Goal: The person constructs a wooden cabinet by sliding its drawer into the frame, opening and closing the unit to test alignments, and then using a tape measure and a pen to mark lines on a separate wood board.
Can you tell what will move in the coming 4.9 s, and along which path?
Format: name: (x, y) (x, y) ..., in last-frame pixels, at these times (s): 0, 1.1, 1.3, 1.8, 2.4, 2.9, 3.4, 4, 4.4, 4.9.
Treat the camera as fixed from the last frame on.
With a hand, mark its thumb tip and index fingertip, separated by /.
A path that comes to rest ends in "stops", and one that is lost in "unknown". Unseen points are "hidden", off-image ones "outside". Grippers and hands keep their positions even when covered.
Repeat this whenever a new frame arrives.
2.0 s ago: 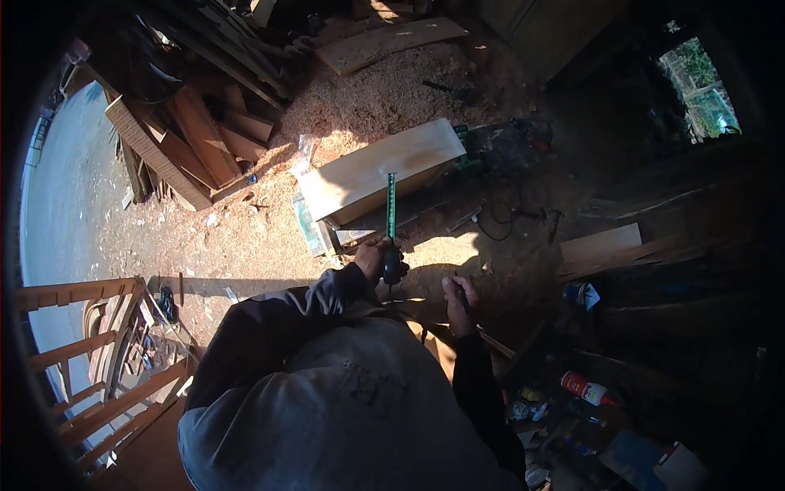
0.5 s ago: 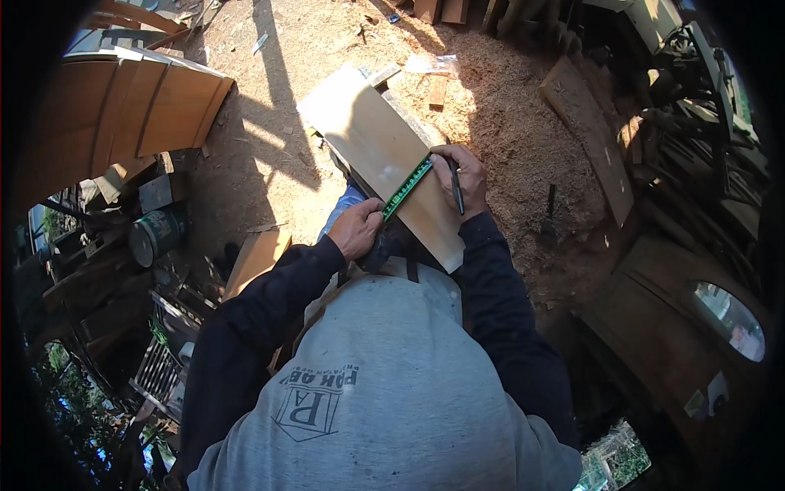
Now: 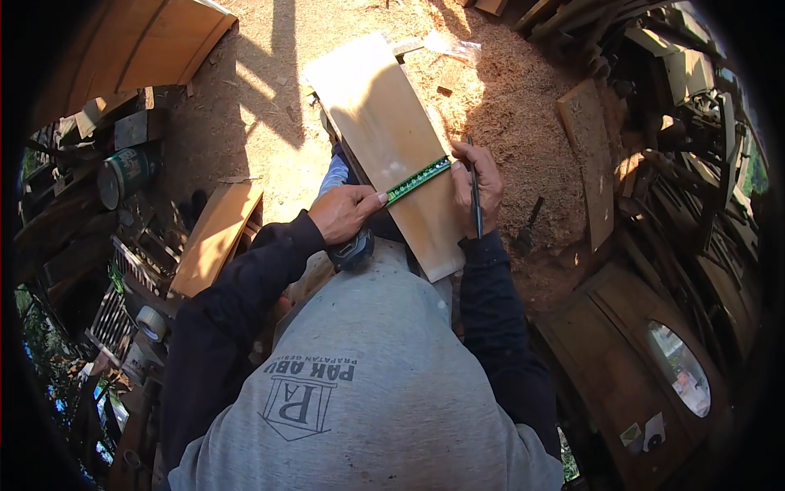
tape measure with green blade: (353, 248) (349, 247) (350, 247) (351, 248) (351, 249) (352, 255) (293, 192) (292, 52) stops
black pen: (475, 196) (504, 172) (502, 170) (480, 160) (476, 161) (495, 177) (499, 314) (463, 300) (464, 299) (452, 229)
left hand: (384, 195)/(373, 211) (382, 196)/(375, 204) (383, 195)/(373, 207) (384, 195)/(374, 208) (383, 195)/(376, 204) (390, 208)/(376, 220) (351, 196)/(333, 167) (341, 66)/(327, 44) (341, 66)/(331, 50) (335, 65)/(332, 52)
right hand: (460, 162)/(458, 148) (468, 143)/(460, 132) (454, 161)/(443, 153) (436, 170)/(437, 166) (435, 169)/(436, 166) (448, 167)/(445, 156) (477, 280)/(479, 274) (463, 267)/(470, 266) (465, 272)/(478, 271) (426, 196)/(427, 190)

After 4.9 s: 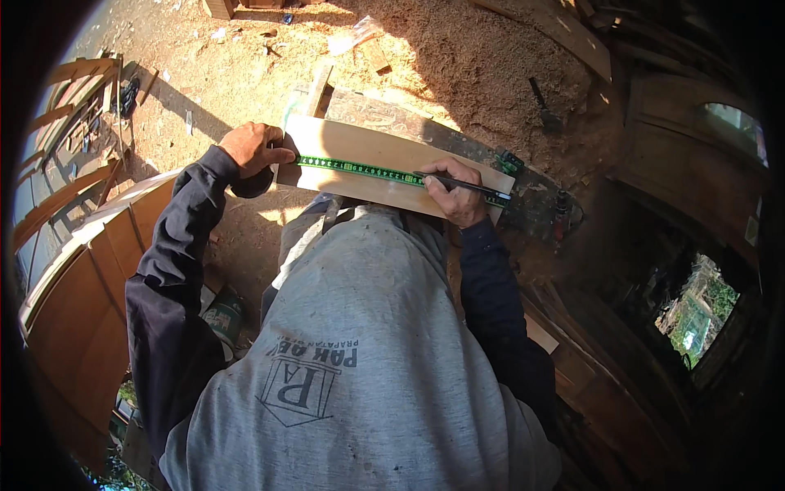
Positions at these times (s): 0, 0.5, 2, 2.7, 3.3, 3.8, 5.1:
tape measure with green blade: (253, 182) (250, 181) (251, 182) (254, 217) (374, 249) (389, 310) (334, 408)
black pen: (467, 185) (463, 185) (458, 187) (466, 244) (470, 265) (672, 358) hidden
left hand: (289, 158)/(278, 150) (291, 157)/(281, 151) (290, 158)/(284, 152) (295, 218)/(282, 208) (404, 254)/(427, 206) (407, 298)/(398, 281) (329, 423)/(331, 417)
right hand: (430, 180)/(427, 174) (423, 179)/(424, 174) (422, 180)/(424, 175) (450, 214)/(452, 207) (453, 242)/(461, 228) (672, 386)/(676, 359) unknown

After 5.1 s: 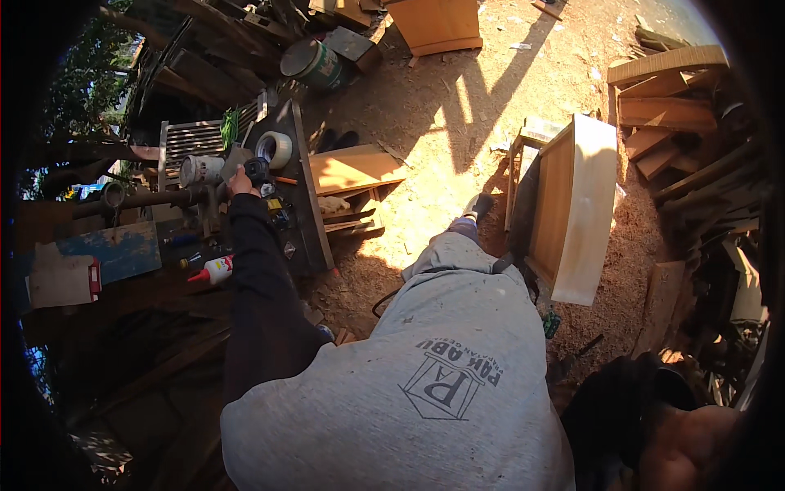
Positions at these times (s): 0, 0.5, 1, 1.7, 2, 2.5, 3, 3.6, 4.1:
green cordless drill: (549, 325) (549, 325) (549, 325) (538, 317) (529, 313) (525, 359) (686, 253) (673, 220) (661, 214)
left hand: (238, 163)/(244, 168) (258, 136)/(254, 141) (268, 116)/(256, 117) (443, 134)/(444, 123) (481, 171)/(483, 160) (559, 273)/(562, 271) (608, 300)/(658, 322) (611, 273)/(647, 277) (603, 269)/(636, 267)

